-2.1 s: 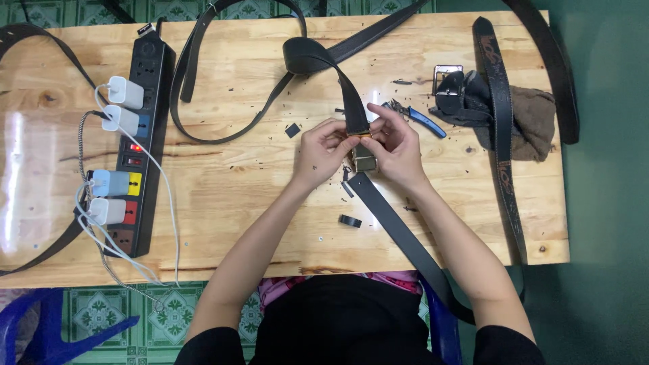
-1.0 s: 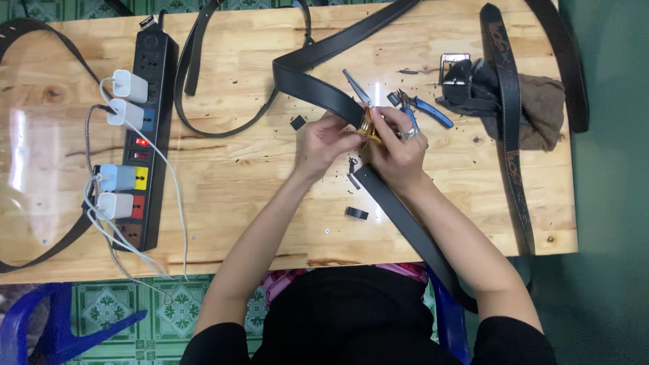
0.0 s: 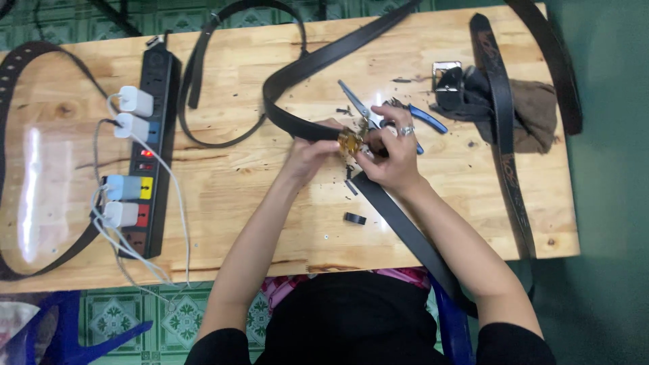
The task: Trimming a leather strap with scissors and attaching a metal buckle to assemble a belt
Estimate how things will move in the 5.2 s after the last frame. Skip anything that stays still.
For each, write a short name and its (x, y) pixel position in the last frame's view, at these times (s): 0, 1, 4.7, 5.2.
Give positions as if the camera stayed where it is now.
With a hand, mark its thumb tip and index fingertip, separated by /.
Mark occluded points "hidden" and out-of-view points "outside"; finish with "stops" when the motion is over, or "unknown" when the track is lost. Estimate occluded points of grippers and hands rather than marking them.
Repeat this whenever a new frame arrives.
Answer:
black leather belt with gold buckle: (279, 86) (335, 41) hidden hidden
left hand: (346, 146)/(343, 128) (353, 183)/(356, 172) unknown
right hand: (351, 150)/(368, 140) (350, 161)/(349, 154) unknown

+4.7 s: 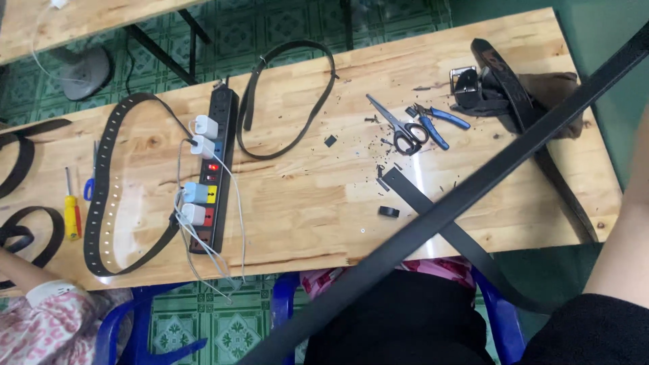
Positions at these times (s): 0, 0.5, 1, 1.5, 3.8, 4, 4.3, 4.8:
black leather belt with gold buckle: hidden hidden (442, 208) (380, 263) hidden hidden hidden (395, 259)

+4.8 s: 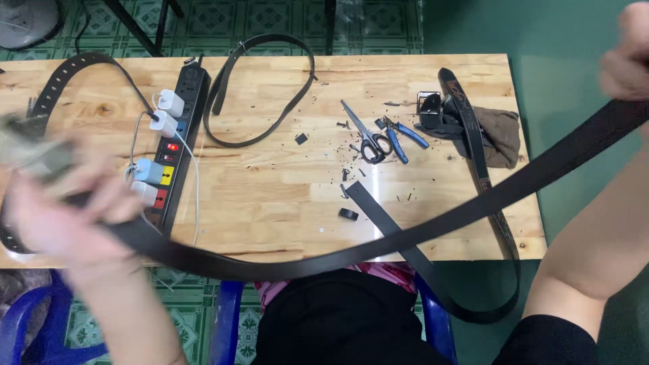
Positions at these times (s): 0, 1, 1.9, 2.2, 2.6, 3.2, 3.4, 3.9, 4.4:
black leather belt with gold buckle: (355, 254) (353, 275) (361, 289) (364, 290) (366, 290) stops
left hand: (42, 158)/(70, 165) (330, 125)/(343, 132) (330, 126)/(344, 122) (338, 136)/(350, 132) (345, 157)/(355, 143) (344, 150)/(349, 147) (340, 148)/(346, 144) (346, 152)/(348, 147) (354, 160)/(359, 142)
right hand: (646, 37)/outside (372, 125)/(368, 124) (379, 136)/(370, 135) (372, 137)/(366, 136) (365, 145)/(367, 144) (359, 146)/(383, 137) (371, 147)/(378, 139) (389, 138)/(388, 134) (392, 139)/(390, 140)

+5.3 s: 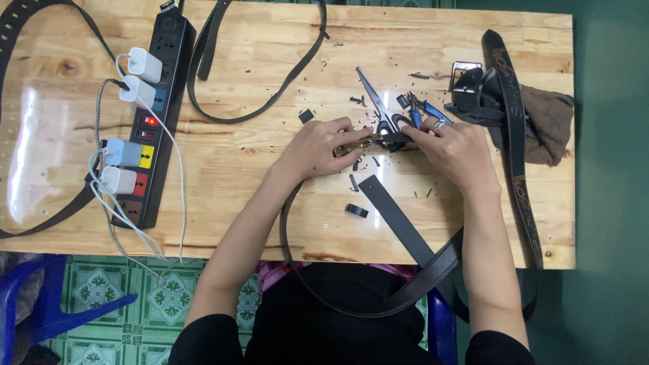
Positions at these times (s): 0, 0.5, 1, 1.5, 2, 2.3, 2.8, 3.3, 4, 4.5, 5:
black leather belt with gold buckle: (377, 309) (378, 312) (377, 313) (387, 312) (391, 309) (392, 312) outside (372, 292) (337, 182) (477, 233) (349, 290)
left hand: (361, 150)/(370, 133) (369, 157)/(380, 139) (373, 164)/(377, 147) (362, 145)/(360, 138) (363, 150)/(348, 142) (361, 153)/(344, 150) (298, 227)/(273, 234) (106, 326)/(105, 296) (46, 308)/(31, 306) unknown
right hand: (415, 131)/(409, 134) (402, 139)/(397, 143) (383, 161)/(377, 140) (378, 160)/(380, 149) (373, 166)/(377, 161) (369, 168)/(376, 164) (416, 253)/(418, 223) (539, 298)/(530, 246) (489, 165)/(475, 141) outside/(604, 129) (400, 280)/(386, 220)

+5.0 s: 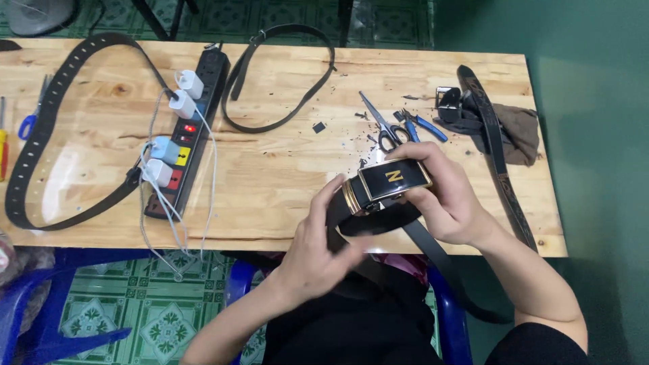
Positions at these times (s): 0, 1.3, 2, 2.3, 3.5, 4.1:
black leather belt with gold buckle: (370, 216) (386, 160) (410, 71) (404, 68) (358, 134) (362, 106)
left hand: (368, 251)/(339, 177) (283, 196)/(274, 187) (383, 140)/(363, 82) (409, 101)/(396, 90) (349, 128)/(360, 116) (339, 110)/(337, 46)
right hand: (413, 189)/(397, 155) (445, 151)/(435, 148) (511, 33)/(460, 83) (480, 51)/(430, 59) (396, 131)/(395, 71) (374, 138)/(378, 122)

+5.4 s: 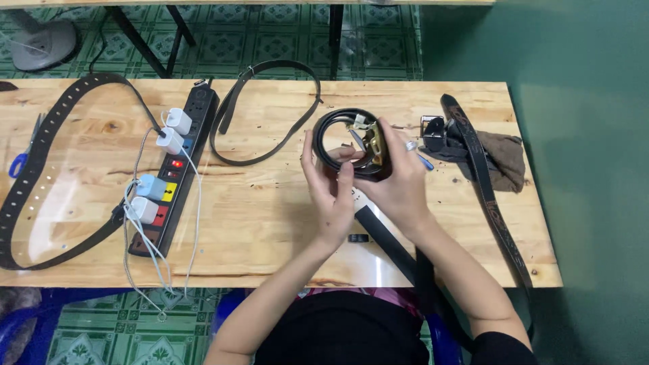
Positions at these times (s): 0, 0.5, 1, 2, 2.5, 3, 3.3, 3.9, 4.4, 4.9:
black leather belt with gold buckle: (351, 146) (357, 143) (351, 146) (303, 153) (337, 221) (343, 268) (339, 245) (356, 186) (386, 143) (381, 159)
left hand: (347, 160)/(310, 129) (340, 161)/(312, 121) (337, 165)/(307, 129) (274, 141)/(275, 106) (376, 235)/(371, 186) (364, 286)/(373, 262) (358, 260)/(367, 226) (372, 164)/(366, 147) (356, 143)/(348, 119) (355, 151)/(354, 138)
right hand: (346, 165)/(382, 115) (378, 147)/(375, 140) (374, 151)/(366, 149) (410, 170)/(412, 154) (374, 207)/(379, 188) (348, 272)/(367, 257) (348, 224)/(345, 211) (345, 217)/(365, 149) (377, 169)/(407, 136) (385, 171)/(389, 147)

